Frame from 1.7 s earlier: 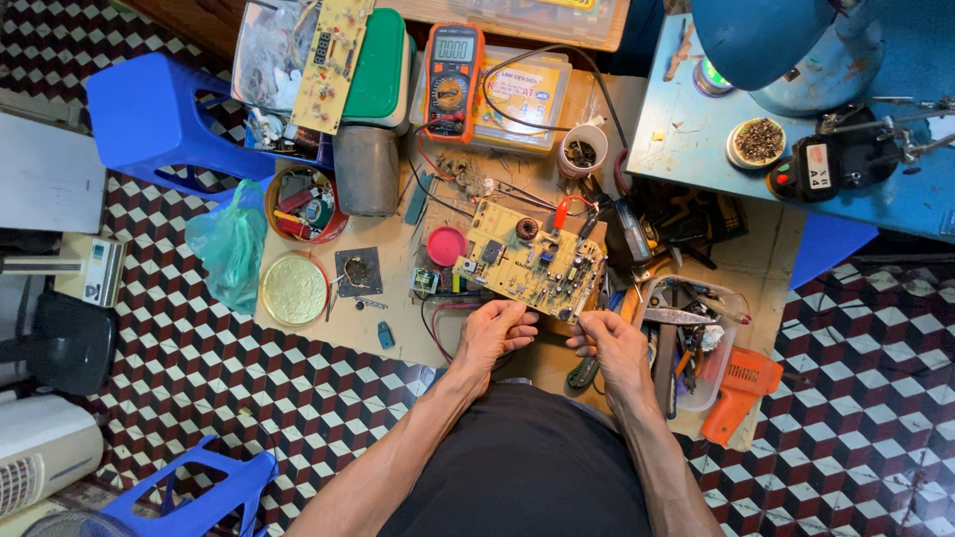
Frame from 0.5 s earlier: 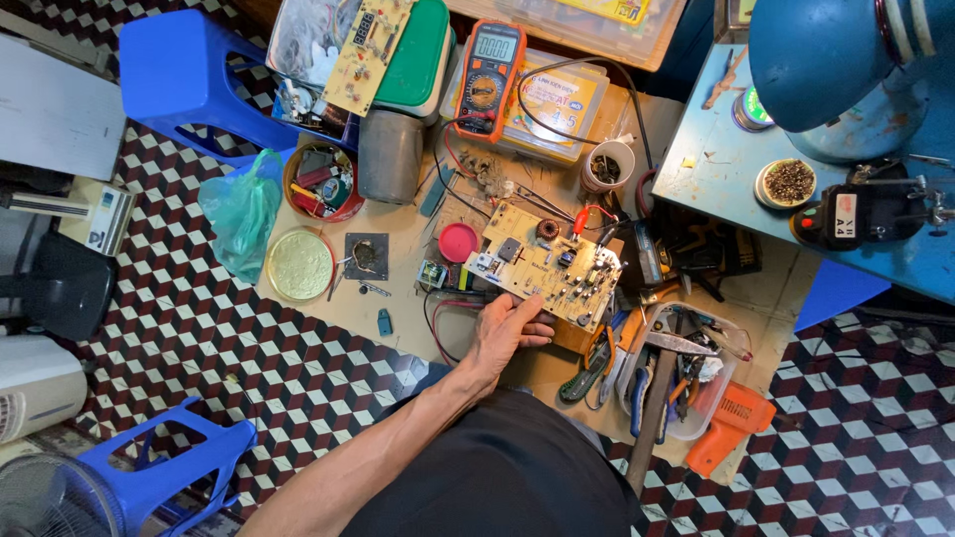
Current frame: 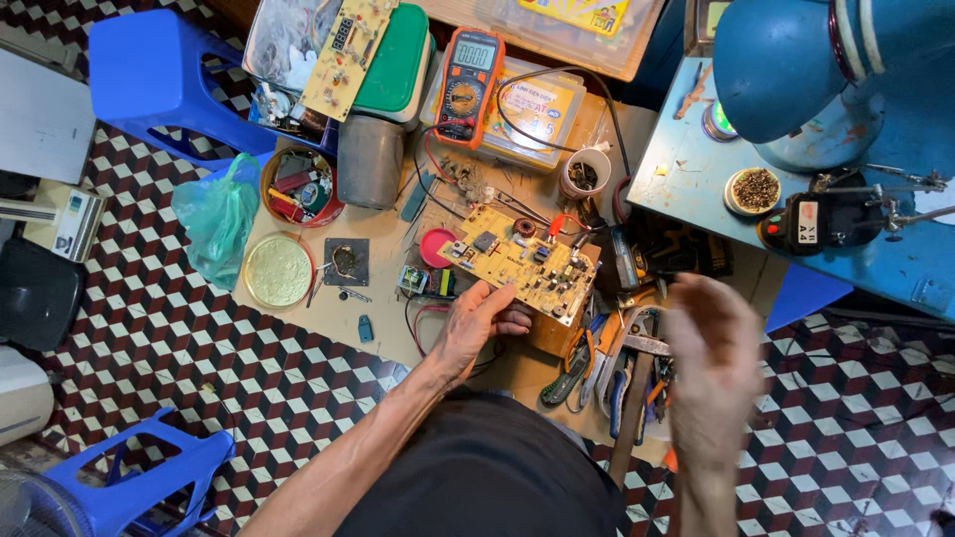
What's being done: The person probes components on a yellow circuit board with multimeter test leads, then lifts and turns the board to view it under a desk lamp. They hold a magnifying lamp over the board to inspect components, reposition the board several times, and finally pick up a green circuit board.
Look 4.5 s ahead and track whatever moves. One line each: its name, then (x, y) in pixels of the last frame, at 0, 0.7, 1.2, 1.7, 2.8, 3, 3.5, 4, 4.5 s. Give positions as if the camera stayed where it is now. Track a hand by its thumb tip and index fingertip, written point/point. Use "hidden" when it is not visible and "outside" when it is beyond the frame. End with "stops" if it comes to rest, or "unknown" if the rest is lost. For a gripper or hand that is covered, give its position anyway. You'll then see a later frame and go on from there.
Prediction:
yellow circuit board with copper coil: (522, 263) (514, 266) (519, 256) (514, 253) (518, 224) (537, 211) (563, 162) (569, 140) (546, 157)
left hand: (507, 288)/(520, 294) (496, 295)/(506, 302) (487, 272)/(498, 280) (478, 268)/(518, 267) (461, 235)/(554, 221) (476, 213)/(573, 211) (502, 146)/(596, 164) (512, 119)/(599, 143) (502, 140)/(578, 174)
right hand: (674, 325)/(712, 282) (538, 345)/(606, 262) (536, 321)/(618, 253) (525, 316)/(611, 262) (494, 315)/(588, 278) (494, 301)/(595, 274) (606, 292)/(652, 271) (617, 236)/(643, 216) (644, 294)/(662, 281)

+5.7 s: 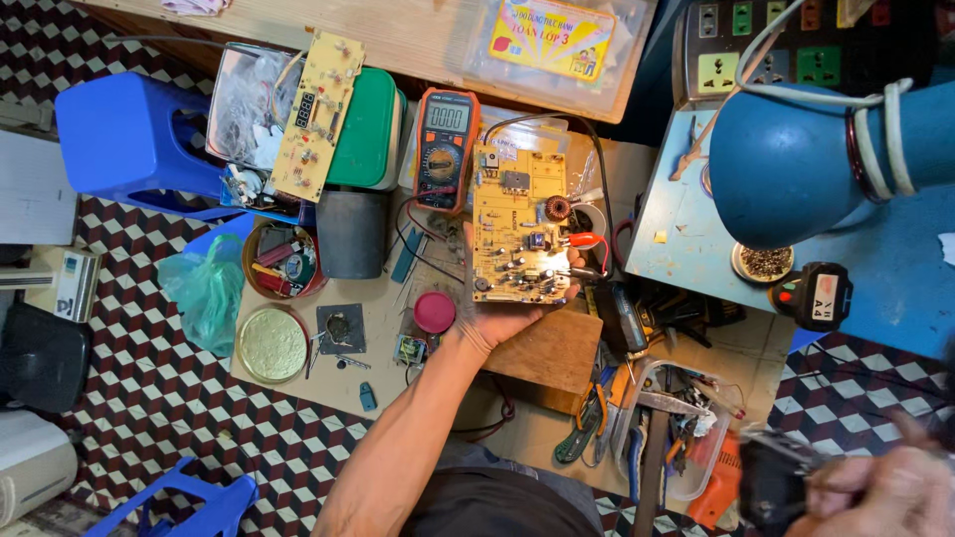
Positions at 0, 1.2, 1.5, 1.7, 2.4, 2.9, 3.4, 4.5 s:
yellow circuit board with copper coil: (521, 224) (536, 244) (538, 236) (536, 239) (521, 255) (516, 264) (514, 262) (507, 260)
magnifying glass on black stand with clips: (798, 480) (585, 380) (547, 375) (540, 379) (546, 362) (548, 358) (546, 356) (541, 352)
left hand: (461, 222)/(555, 224) (473, 241)/(553, 243) (477, 239)/(567, 250) (474, 237)/(566, 242) (474, 251)/(560, 247) (472, 261)/(564, 255) (474, 259)/(567, 255) (486, 252)/(561, 249)
right hand: (871, 444)/(857, 419) (601, 388)/(576, 378) (555, 393)/(537, 390) (545, 398)/(530, 396) (550, 389)/(534, 388) (547, 386)/(535, 375) (544, 382)/(532, 371) (541, 379)/(528, 366)

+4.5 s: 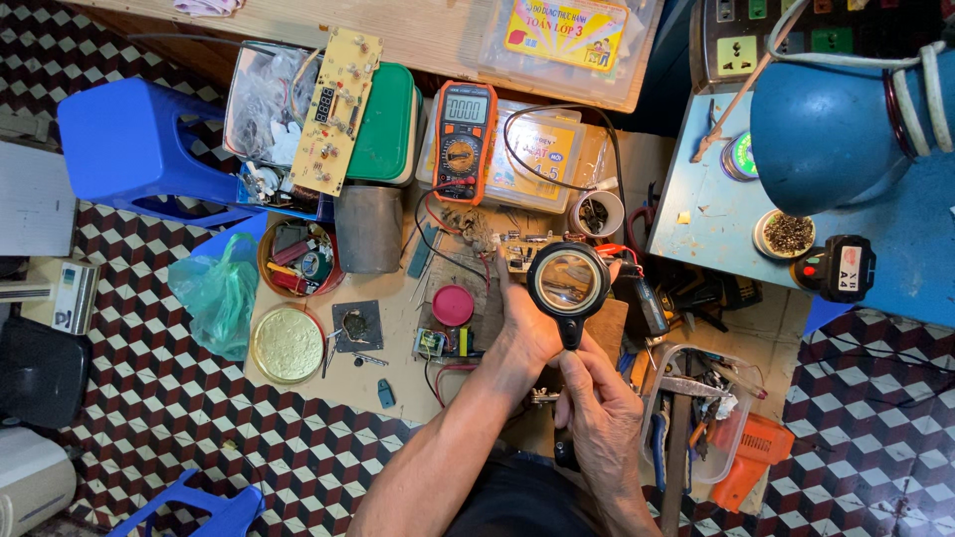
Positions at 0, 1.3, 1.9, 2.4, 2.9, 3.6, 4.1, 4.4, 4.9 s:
left hand: (506, 244)/(580, 239) (523, 252)/(583, 244) (492, 250)/(577, 239) (502, 252)/(574, 238) (509, 256)/(572, 242) (514, 249)/(577, 243) (524, 252)/(568, 244) stops

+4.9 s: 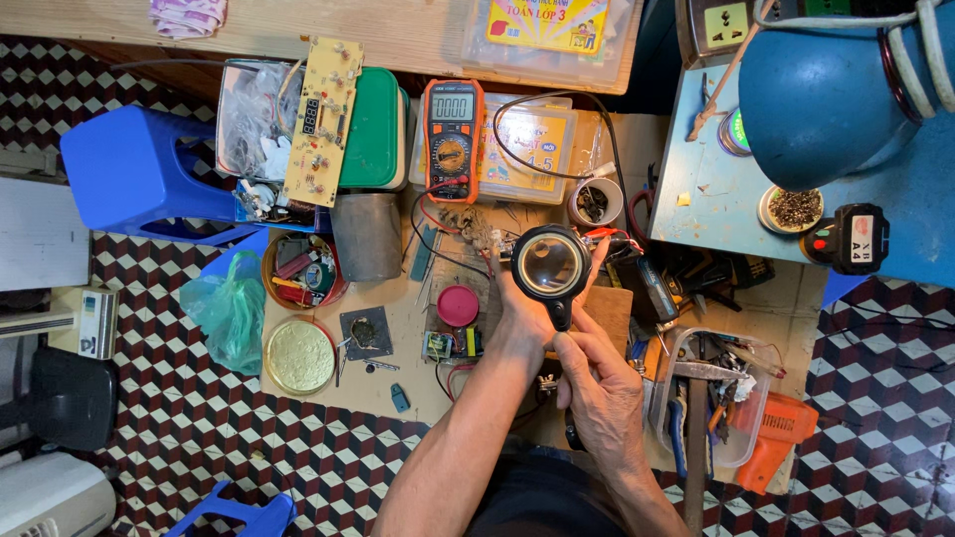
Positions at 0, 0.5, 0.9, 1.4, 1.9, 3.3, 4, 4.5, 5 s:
left hand: (520, 249)/(558, 235) (517, 249)/(560, 230) (513, 245)/(562, 229) (509, 245)/(560, 226) stops

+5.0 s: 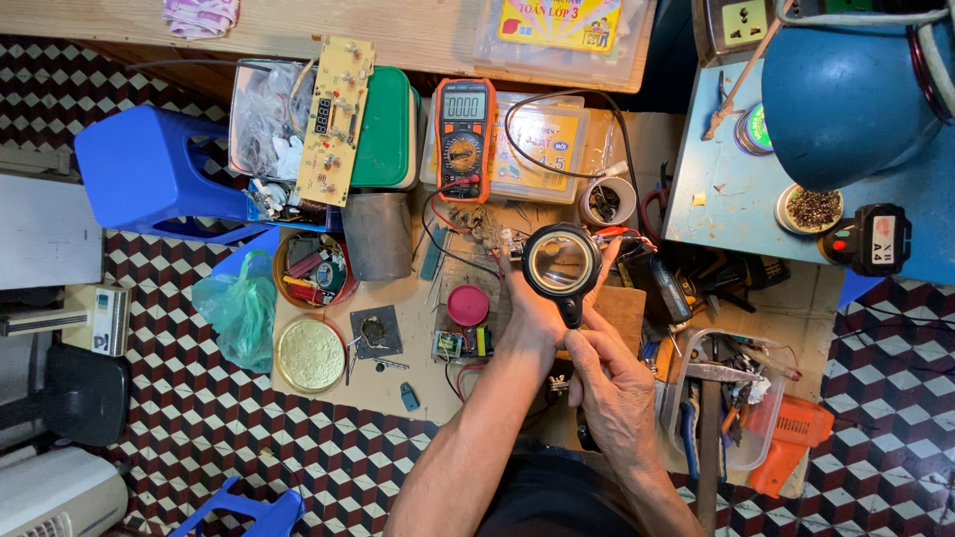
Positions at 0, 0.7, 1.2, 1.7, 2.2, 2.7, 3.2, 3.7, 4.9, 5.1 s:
yellow circuit board with copper coil: (518, 251) (518, 249) (518, 249) (515, 248) (542, 249) (518, 266) (540, 274) (558, 291) (567, 328) (564, 330)
magnifying glass on black stand with clips: (571, 318) (571, 316) (570, 316) (567, 319) (706, 401) outside outside outside stops
left hand: (515, 240)/(576, 228) (527, 242)/(577, 231) (506, 244)/(572, 227) (494, 253)/(566, 227) (487, 245)/(549, 221) (511, 291)/(545, 254) (563, 323)/(561, 274) (599, 352)/(598, 318) (574, 412)/(521, 273) (565, 413)/(511, 278)
right hand: (577, 340)/(558, 342) (578, 341)/(560, 343) (577, 340)/(560, 341) (574, 344)/(562, 337) (689, 396)/(675, 399) outside outside (701, 337)/(672, 317) (638, 332)/(637, 302) (636, 331)/(639, 300)

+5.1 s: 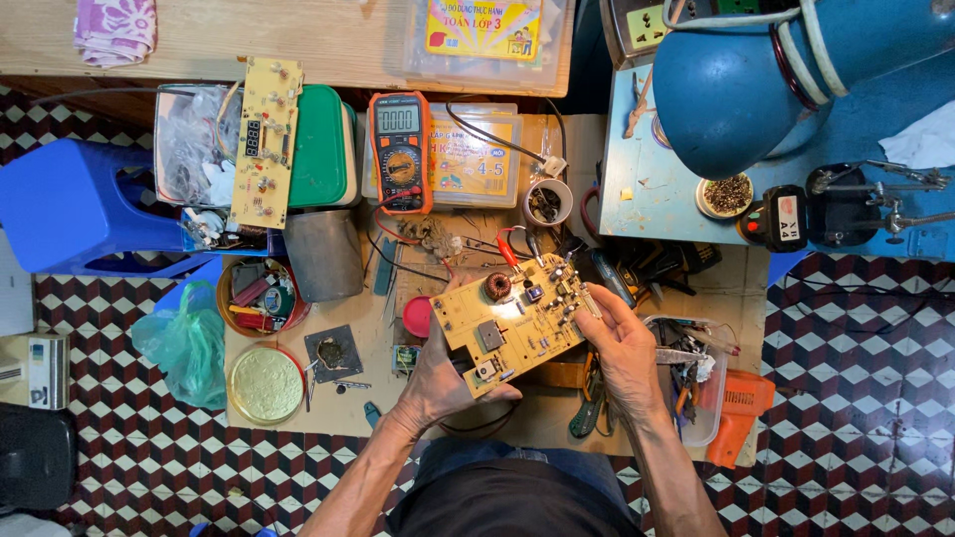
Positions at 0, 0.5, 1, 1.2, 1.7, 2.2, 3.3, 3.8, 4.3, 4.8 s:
yellow circuit board with copper coil: (513, 321) (520, 320) (526, 328) (526, 328) (527, 322) (529, 321) (540, 315) (546, 306) (562, 270) (567, 267)
left hand: (520, 400)/(457, 276) (522, 389)/(435, 301) (506, 422)/(434, 301) (503, 415)/(445, 301) (496, 401)/(453, 297) (495, 397)/(452, 302) (500, 395)/(457, 303) (512, 391)/(467, 299) (542, 353)/(497, 252) (548, 348)/(515, 248)
right hand: (581, 315)/(582, 287) (586, 314)/(588, 283) (593, 324)/(596, 292) (594, 324)/(596, 293) (607, 316)/(595, 291) (612, 316)/(598, 296) (621, 327)/(617, 287) (618, 299)/(624, 268) (637, 257)/(638, 240) (635, 258)/(648, 242)

